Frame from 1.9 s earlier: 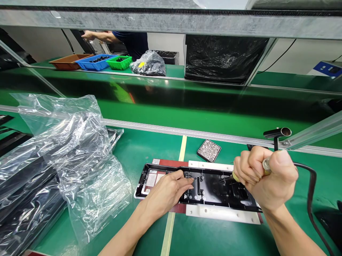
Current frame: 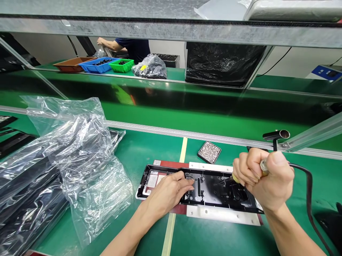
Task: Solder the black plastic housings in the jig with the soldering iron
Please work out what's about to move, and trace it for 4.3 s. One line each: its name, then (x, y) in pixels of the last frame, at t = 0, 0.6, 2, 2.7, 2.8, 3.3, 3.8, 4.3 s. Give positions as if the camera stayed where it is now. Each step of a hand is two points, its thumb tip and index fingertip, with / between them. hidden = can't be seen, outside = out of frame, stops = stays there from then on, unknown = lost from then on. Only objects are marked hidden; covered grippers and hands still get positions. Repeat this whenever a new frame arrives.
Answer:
yellow-handled corded soldering iron: (245, 174) (246, 171) (218, 190) stops
right hand: (267, 149)/(261, 180) (270, 146)/(265, 178) (240, 162)/(241, 198) (235, 167)/(234, 197) (235, 166)/(234, 198) (233, 165)/(233, 196) (232, 164)/(230, 194) (233, 164)/(231, 193)

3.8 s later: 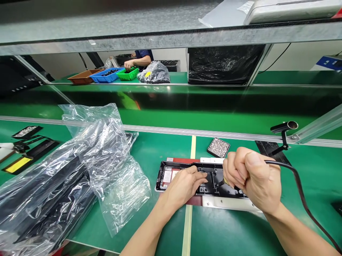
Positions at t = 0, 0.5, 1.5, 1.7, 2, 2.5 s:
left hand: (205, 179)/(208, 176) (205, 179)/(208, 176) (204, 179)/(208, 175) (204, 179)/(208, 176) (205, 179)/(208, 175) (203, 173)/(206, 169)
right hand: (246, 150)/(246, 179) (247, 149)/(246, 178) (245, 151)/(245, 179) (243, 151)/(243, 180) (242, 152)/(243, 180) (236, 151)/(236, 176)

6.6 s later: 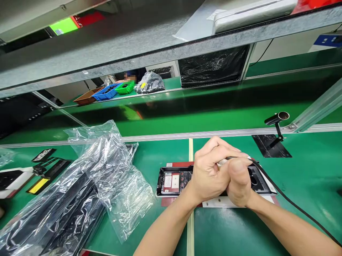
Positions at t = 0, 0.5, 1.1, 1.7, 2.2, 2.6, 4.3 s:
right hand: (227, 162)/(210, 175) (234, 161)/(209, 172) (237, 162)/(213, 173) (236, 163)/(208, 169) (236, 164)/(210, 171) (233, 163)/(210, 171) (230, 163)/(213, 175)

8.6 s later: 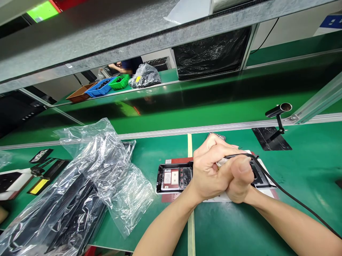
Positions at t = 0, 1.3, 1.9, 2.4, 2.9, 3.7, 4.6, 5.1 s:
yellow-handled corded soldering iron: (221, 166) (221, 167) (221, 167) (224, 165) (225, 166) (226, 169) stops
left hand: (248, 158)/(247, 158) (249, 159)/(248, 159) (252, 161)/(247, 160) (252, 159)/(251, 157) (231, 157)/(249, 129) (202, 167)/(201, 173) stops

